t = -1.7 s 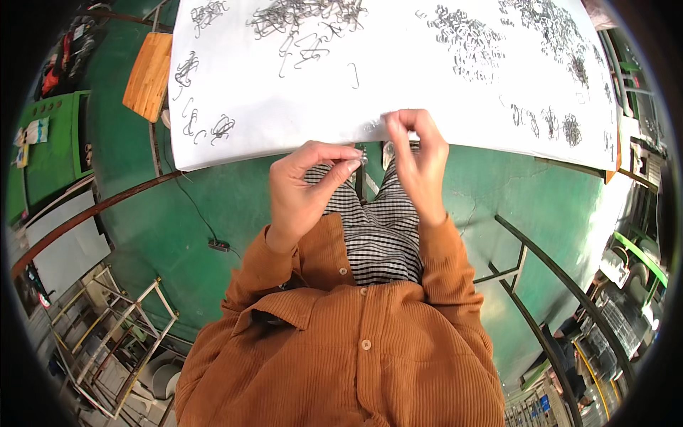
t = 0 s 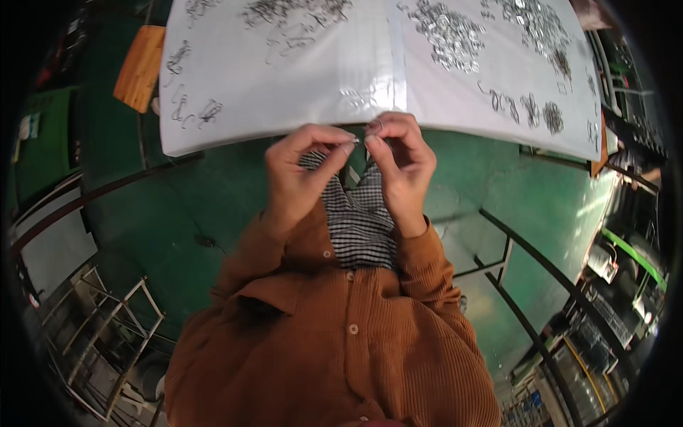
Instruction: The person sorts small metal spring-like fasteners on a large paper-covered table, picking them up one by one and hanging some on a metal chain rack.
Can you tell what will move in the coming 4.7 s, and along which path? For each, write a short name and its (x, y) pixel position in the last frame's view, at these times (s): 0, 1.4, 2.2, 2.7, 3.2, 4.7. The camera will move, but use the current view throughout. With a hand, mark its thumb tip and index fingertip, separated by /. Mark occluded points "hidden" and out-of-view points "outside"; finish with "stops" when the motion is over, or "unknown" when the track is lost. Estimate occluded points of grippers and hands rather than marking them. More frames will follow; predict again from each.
chain of metal hooks and clips: (361, 143) (361, 135) (348, 131) (338, 141) (346, 144) (366, 154)
small silver metal clip: hidden (361, 98) (345, 130) (338, 140) (339, 142) (364, 152)
left hand: (346, 146)/(346, 137) (352, 102)/(361, 89) (333, 133)/(334, 125) (326, 140)/(327, 133) (327, 145)/(328, 137) (356, 160)/(360, 141)
right hand: (364, 140)/(372, 134) (364, 141)/(370, 137) (527, 236)/(461, 238) (572, 316)/(467, 359) (540, 366)/(460, 381) (377, 161)/(383, 156)

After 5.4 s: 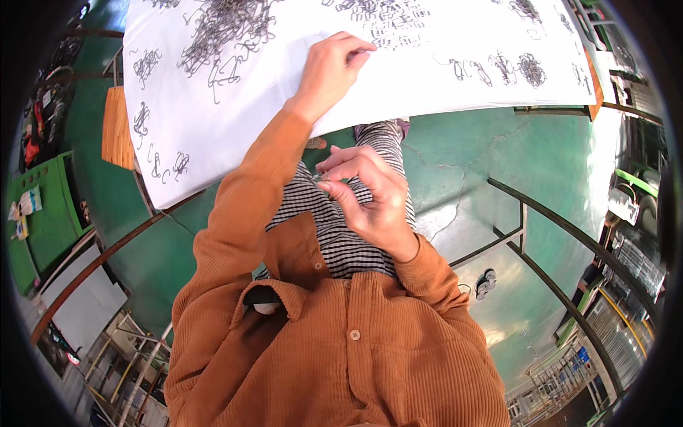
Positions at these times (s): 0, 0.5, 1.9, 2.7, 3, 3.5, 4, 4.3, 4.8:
chain of metal hooks and clips: (317, 180) (318, 177) (300, 166) (306, 164) (310, 164) (303, 172) (308, 177) (304, 167) (294, 167)
small silver metal clip: (377, 47) (339, 56) hidden hidden hidden hidden hidden hidden hidden
dark wire S-hook: hidden hidden (234, 78) (307, 138) (311, 160) hidden hidden hidden hidden
small silver metal clip: hidden hidden hidden hidden hidden hidden (371, 67) (295, 133) (284, 163)
left hand: (367, 56)/(371, 49) (307, 49)/(319, 42) (294, 174)/(295, 163) (299, 175)/(300, 164) (303, 171)/(302, 154) (326, 89)/(333, 78) (368, 67)/(368, 60) (296, 140)/(306, 116) (278, 166)/(284, 135)
right hand: (324, 180)/(331, 175) (325, 180)/(331, 177) (256, 74)/(251, 71) (310, 123)/(310, 118) (318, 163)/(320, 155) (310, 177)/(317, 171) (315, 180)/(321, 177) (312, 168)/(315, 164) (305, 168)/(305, 164)

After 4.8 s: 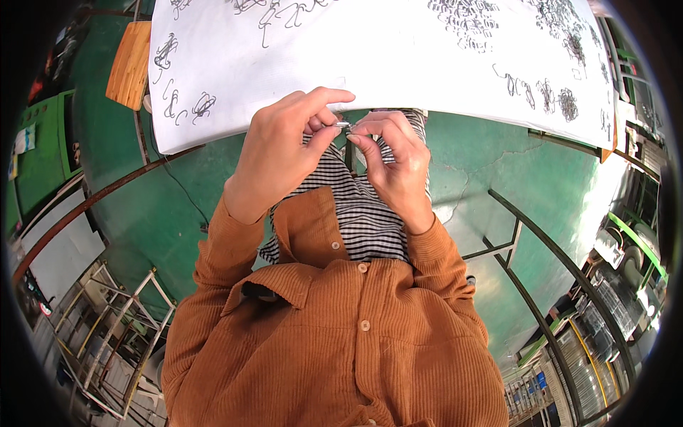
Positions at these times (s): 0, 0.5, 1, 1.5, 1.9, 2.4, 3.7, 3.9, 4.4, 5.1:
chain of metal hooks and clips: (347, 132) (340, 138) (340, 138) (342, 151) (349, 159) (359, 138) (370, 143) (373, 143) (361, 122) (344, 126)
small silver metal clip: hidden hidden hidden hidden hidden hidden (448, 23) (438, 30) (357, 99) (344, 121)
left hand: (333, 127)/(351, 96) (325, 134)/(340, 108) (329, 141)/(337, 121) (327, 154)/(337, 146) (335, 158)/(345, 153) (340, 146)/(350, 140) (443, 26)/(446, 19) (431, 29)/(432, 22) (349, 99)/(354, 88) (334, 121)/(338, 108)
right hand: (357, 137)/(361, 132) (352, 139)/(354, 136) (353, 139)/(355, 137) (306, 30)/(293, 23) (384, 49)/(383, 44) (356, 34)/(356, 32) (375, 148)/(384, 147) (376, 147)/(384, 144) (367, 125)/(373, 122) (322, 14)/(320, 8)

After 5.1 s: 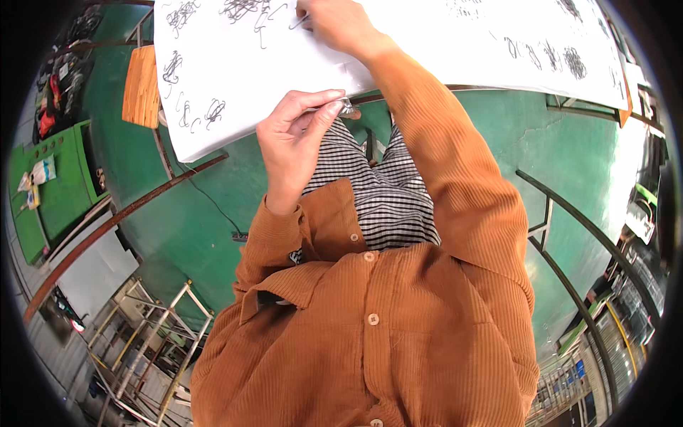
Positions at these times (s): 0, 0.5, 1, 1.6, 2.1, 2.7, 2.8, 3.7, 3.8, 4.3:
chain of metal hooks and clips: (347, 109) (356, 121) (369, 109) (576, 231) (566, 374) (507, 415) (501, 419) (510, 426) stops
dark wire S-hook: (300, 21) (361, 99) hidden hidden hidden hidden hidden hidden hidden hidden
left hand: (336, 106)/(338, 92) (341, 119)/(341, 104) (379, 115)/(382, 101) (505, 89)/(520, 82) (487, 67)/(526, 72) (485, 63)/(524, 61) (488, 61)/(527, 58) (488, 53)/(511, 43) (493, 62)/(510, 44) (491, 63)/(509, 47)
right hand: (311, 11)/(308, 7) (367, 99)/(363, 98) (403, 104)/(409, 103) unknown

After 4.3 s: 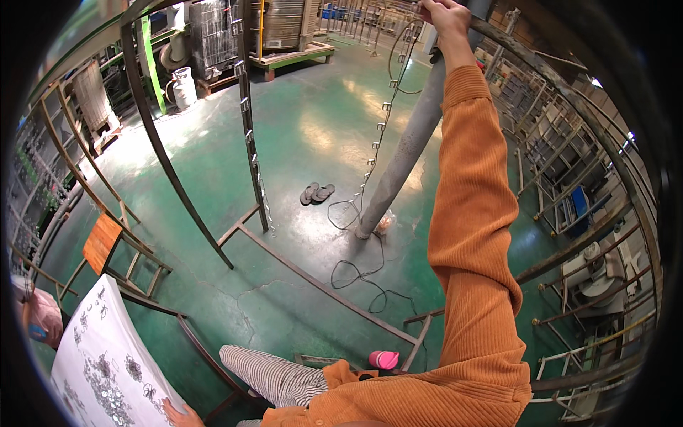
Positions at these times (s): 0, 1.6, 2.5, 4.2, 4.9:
chain of metal hooks and clips: (382, 124) (364, 157) stops
chain of metal hooks and clips: (249, 132) hidden (333, 118) (352, 180) (352, 180)

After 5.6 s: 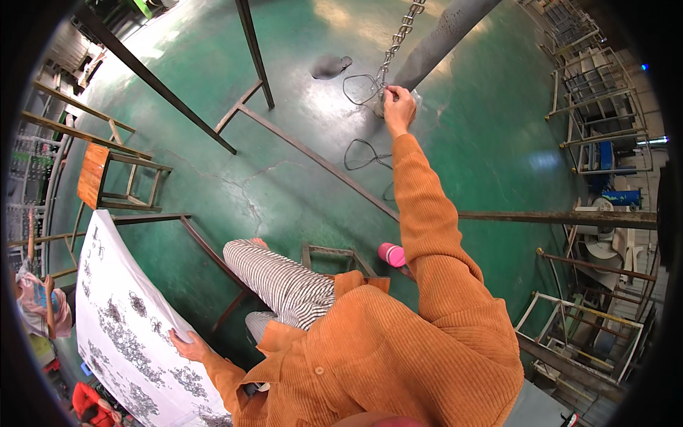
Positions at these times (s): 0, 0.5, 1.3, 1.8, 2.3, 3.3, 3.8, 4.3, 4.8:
chain of metal hooks and clips: (400, 41) (413, 45) (389, 58) stops
left hand: (185, 333)/(170, 329) (186, 332)/(170, 328) (187, 329)/(172, 326) (234, 369)/(226, 365) (276, 393)/(268, 390) (295, 405)/(290, 406) (230, 383)/(225, 382) (219, 381)/(214, 378) (249, 389)/(244, 389)
right hand: (386, 89)/(388, 89) (387, 101)/(389, 100) (296, 218)/(293, 218) (227, 330)/(224, 328) (255, 392)/(251, 394) (267, 412)/(265, 416) (242, 353)/(239, 357) (260, 375)/(258, 376) (272, 377)/(271, 378)

